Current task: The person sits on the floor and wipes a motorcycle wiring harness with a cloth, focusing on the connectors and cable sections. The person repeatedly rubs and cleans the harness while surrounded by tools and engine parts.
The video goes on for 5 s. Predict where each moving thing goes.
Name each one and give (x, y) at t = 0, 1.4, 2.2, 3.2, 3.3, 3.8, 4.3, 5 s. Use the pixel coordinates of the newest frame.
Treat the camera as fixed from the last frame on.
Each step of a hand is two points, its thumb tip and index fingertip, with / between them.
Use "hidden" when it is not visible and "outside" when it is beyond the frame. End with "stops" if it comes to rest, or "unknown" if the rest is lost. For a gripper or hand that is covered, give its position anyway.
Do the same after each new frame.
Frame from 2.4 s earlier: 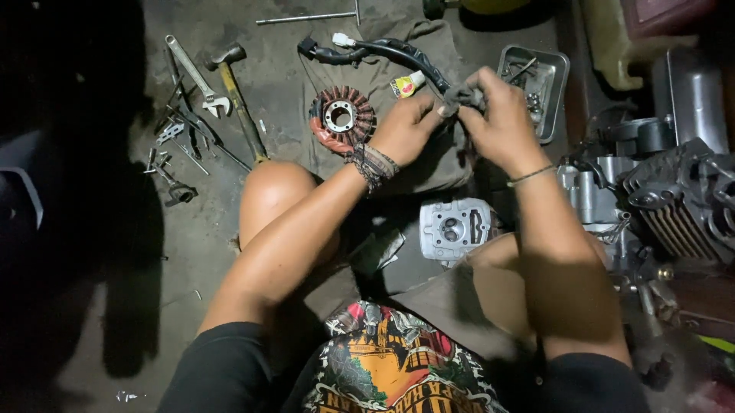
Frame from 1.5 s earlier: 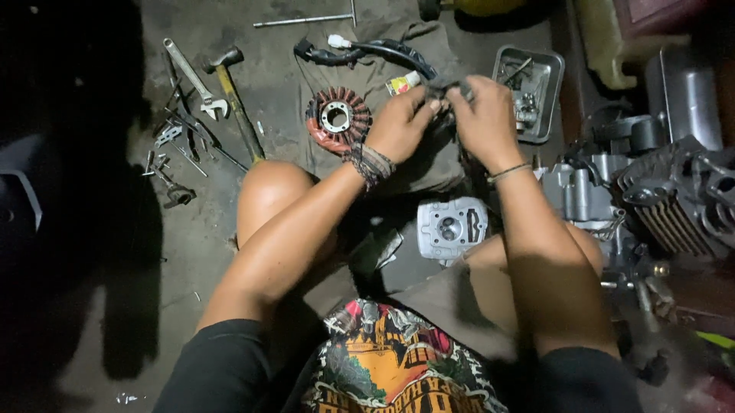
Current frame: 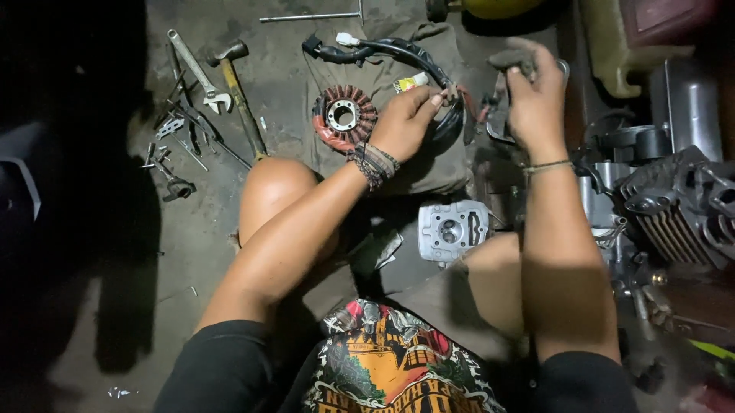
small grey cleaning rag: (509, 65) (473, 116) (496, 110) (461, 104) (458, 96) (462, 101) (467, 103) (502, 103)
black wiring harness with stator coil: (441, 89) (453, 93) (455, 95) (450, 82) (449, 78) (448, 79) (452, 82) (453, 89)
left hand: (437, 99)/(441, 97) (449, 121)/(450, 109) (445, 118)/(449, 109) (442, 107)/(437, 99) (440, 104)/(434, 97) (444, 108)/(433, 89) (441, 104)/(430, 86) (444, 112)/(442, 97)
right hand: (509, 70)/(508, 52) (464, 116)/(475, 107) (493, 82)/(488, 96) (455, 117)/(457, 84) (455, 116)/(455, 91) (456, 104)/(456, 90) (461, 111)/(456, 88) (514, 65)/(501, 70)

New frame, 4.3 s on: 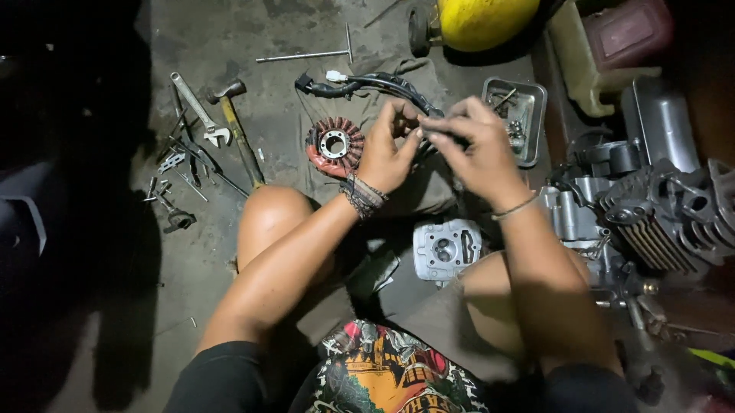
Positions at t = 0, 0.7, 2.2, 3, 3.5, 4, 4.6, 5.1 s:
small grey cleaning rag: (443, 130) (478, 128) (453, 125) (447, 128) (448, 127) (448, 125) (452, 137) (482, 107)
left hand: (422, 131)/(411, 116) (424, 138)/(421, 125) (427, 143)/(425, 135) (419, 134)/(417, 127) (422, 137)/(417, 129) (424, 136)/(423, 130) (427, 141)/(427, 124) (440, 152)/(436, 143)
right hand: (439, 136)/(433, 116) (485, 94)/(475, 99) (446, 126)/(452, 112) (435, 129)/(442, 118) (438, 125)/(445, 114) (441, 122)/(444, 117) (451, 126)/(447, 125) (476, 101)/(482, 92)

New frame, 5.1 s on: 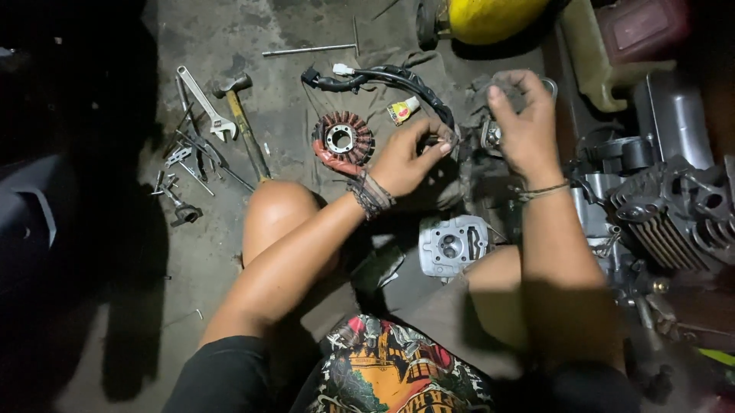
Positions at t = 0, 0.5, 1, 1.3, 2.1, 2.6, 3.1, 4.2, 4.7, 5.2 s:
small grey cleaning rag: (491, 101) (493, 99) (478, 125) (476, 110) (451, 120) (458, 126) (459, 127) (460, 128) (486, 106) (468, 120)
right hand: (485, 95)/(492, 85) (476, 92)/(487, 84) (459, 129)/(475, 110) (471, 107)/(483, 94) (447, 121)/(463, 113) (448, 129)/(465, 123) (449, 132)/(465, 125) (449, 134)/(466, 123) (469, 107)/(479, 104) (469, 102)/(484, 114)

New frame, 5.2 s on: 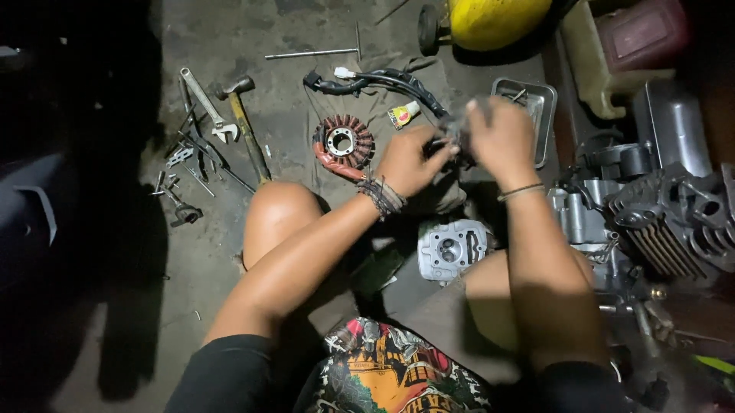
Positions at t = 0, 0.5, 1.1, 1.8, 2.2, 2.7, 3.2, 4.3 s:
small grey cleaning rag: (469, 123) (467, 130) (486, 98) (455, 133) (471, 144) (460, 156) (483, 152) (466, 161)
black wiring harness with stator coil: (438, 110) (438, 110) (441, 115) (435, 111) (433, 112) (441, 125) (438, 119) (443, 126)
left hand: (450, 150)/(444, 137) (442, 141)/(442, 139) (443, 141)/(440, 141) (435, 124)/(423, 142) (423, 114)/(418, 133) (438, 141)/(434, 159) (427, 125)/(419, 145) (436, 160)/(421, 157)
right hand: (469, 105)/(484, 116) (455, 118)/(462, 121) (498, 81)/(496, 87) (451, 136)/(445, 136) (470, 142)/(461, 152) (462, 153)/(453, 166) (486, 152)/(475, 160) (470, 153)/(463, 163)

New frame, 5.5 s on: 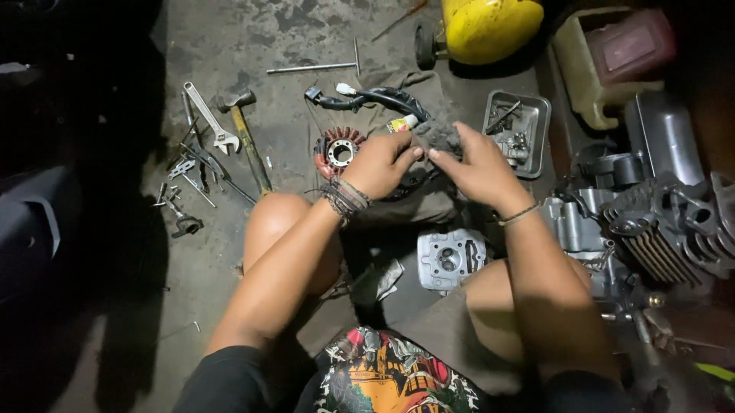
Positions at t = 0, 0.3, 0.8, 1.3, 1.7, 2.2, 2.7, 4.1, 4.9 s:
small grey cleaning rag: (442, 139) (424, 127) (422, 141) (452, 140) (429, 143) (488, 113) (457, 142) (447, 133) (426, 140)
left hand: (420, 152)/(412, 153) (421, 148)/(412, 147) (410, 134)/(408, 142) (412, 131)/(414, 142) (416, 144)/(406, 149) (411, 137)/(408, 144) (417, 143)/(408, 148) (426, 154)/(423, 151) (415, 145)/(414, 142)
right hand: (433, 155)/(444, 139) (430, 147)/(439, 136) (425, 153)/(420, 116) (453, 134)/(451, 105) (429, 162)/(435, 142) (486, 125)/(489, 116) (451, 147)/(456, 133) (442, 145)/(445, 137) (438, 145)/(426, 124)

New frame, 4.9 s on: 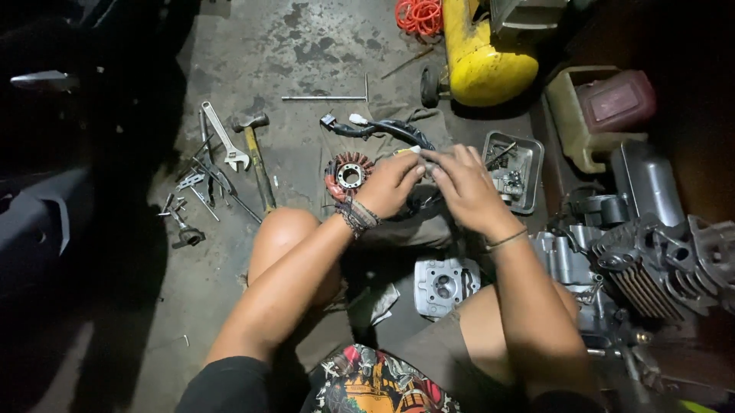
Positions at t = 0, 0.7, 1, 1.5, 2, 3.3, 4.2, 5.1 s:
small grey cleaning rag: (432, 168) (465, 201) (469, 203) (464, 207) (490, 163) (436, 159) (436, 159) (463, 161)
black wiring harness with stator coil: (425, 148) (441, 169) (443, 167) (439, 167) (442, 167) (425, 148) (424, 146) (432, 153)
left hand: (422, 171)/(421, 169) (432, 180)/(427, 183) (417, 169)/(418, 177) (414, 178)/(418, 162) (421, 171)/(414, 169) (430, 174)/(433, 173) (425, 168)/(425, 172) (396, 153)/(400, 161)
right hand: (442, 172)/(433, 153) (466, 197)/(461, 199) (470, 198)/(463, 201) (457, 202)/(455, 205) (498, 154)/(493, 153) (437, 163)/(439, 157) (446, 167)/(443, 163) (466, 162)/(465, 156)

